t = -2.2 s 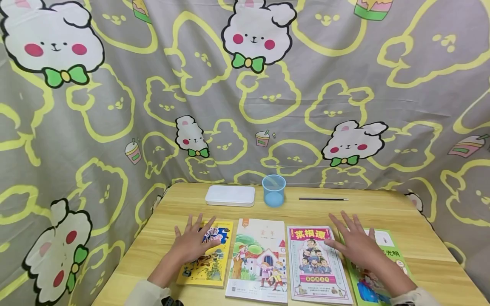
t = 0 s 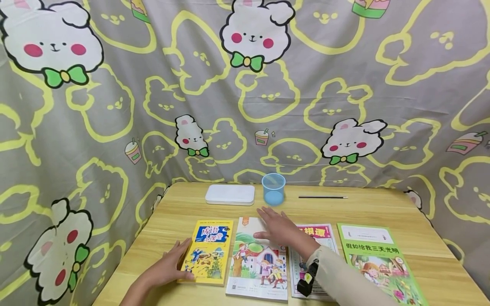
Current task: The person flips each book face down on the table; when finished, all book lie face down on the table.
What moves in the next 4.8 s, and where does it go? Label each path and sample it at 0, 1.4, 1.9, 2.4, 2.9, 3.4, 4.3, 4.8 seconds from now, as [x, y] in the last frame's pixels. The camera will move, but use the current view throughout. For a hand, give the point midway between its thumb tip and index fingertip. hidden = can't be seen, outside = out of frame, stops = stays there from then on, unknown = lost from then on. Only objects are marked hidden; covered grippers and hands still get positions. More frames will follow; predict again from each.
left hand: [192, 258] [189, 265] [189, 266] [190, 265] [189, 264] [189, 259] [193, 251] [195, 249]
right hand: [256, 224] [228, 229] stops

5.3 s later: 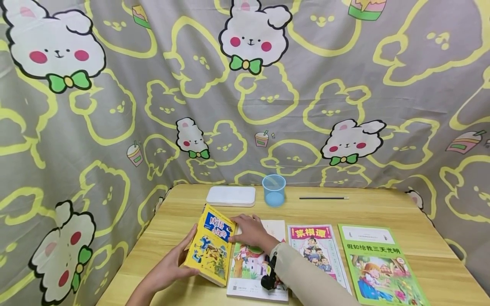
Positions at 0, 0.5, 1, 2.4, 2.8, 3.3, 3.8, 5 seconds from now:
left hand: [197, 248] [199, 250] [203, 249] [210, 248] [208, 249] [209, 249] [213, 248] [218, 255]
right hand: [228, 231] [228, 231] [223, 223] [213, 207] [211, 207] [212, 209] [216, 209] [223, 214]

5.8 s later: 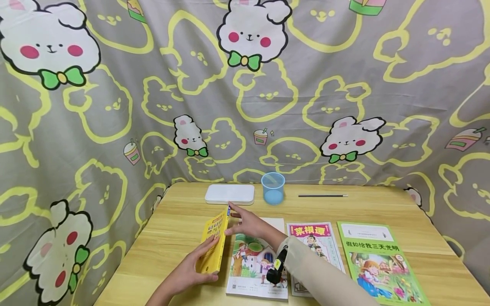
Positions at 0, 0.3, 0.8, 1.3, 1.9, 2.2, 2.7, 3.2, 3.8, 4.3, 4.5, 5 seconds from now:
yellow book: [214, 242] [213, 242] [211, 244] [209, 246] [208, 247] stops
left hand: [218, 258] [217, 260] [216, 262] [216, 264] [218, 267] stops
right hand: [225, 217] [225, 219] [225, 222] [226, 226] [227, 229] [227, 230] [228, 232] [228, 233] [227, 233] [228, 232] [230, 231] [238, 230]

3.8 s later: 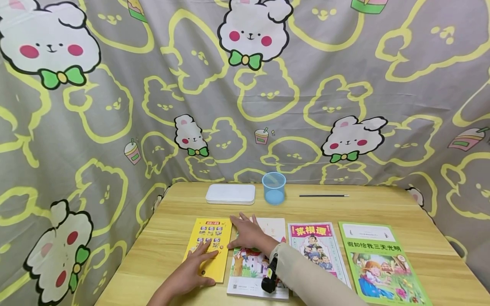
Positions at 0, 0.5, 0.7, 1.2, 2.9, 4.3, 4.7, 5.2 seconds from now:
right hand: [228, 233] [228, 232] [231, 231] [239, 230] [275, 229] unknown

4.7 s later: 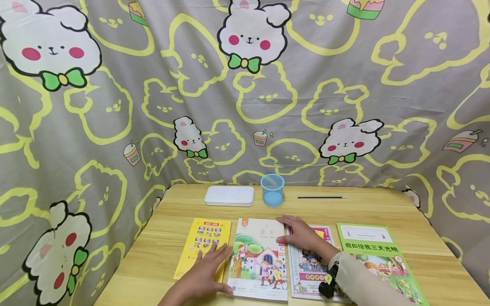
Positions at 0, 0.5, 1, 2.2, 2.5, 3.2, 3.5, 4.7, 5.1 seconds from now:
left hand: [233, 272] [239, 279] [239, 280] [240, 279] [240, 278] [241, 271] [243, 268] [247, 257] [249, 258]

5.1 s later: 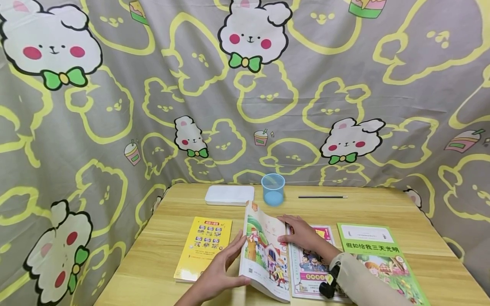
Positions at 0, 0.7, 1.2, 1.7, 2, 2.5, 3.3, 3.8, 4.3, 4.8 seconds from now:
white book with illustrated cover: [266, 250] [267, 249] [268, 249] [269, 249] [270, 250] [266, 249] [254, 246] [248, 245] [250, 246] [253, 245]
right hand: [278, 229] [276, 227] [266, 221] [259, 213] [258, 208] [256, 205] [248, 201] [245, 201] [249, 201] [254, 201]

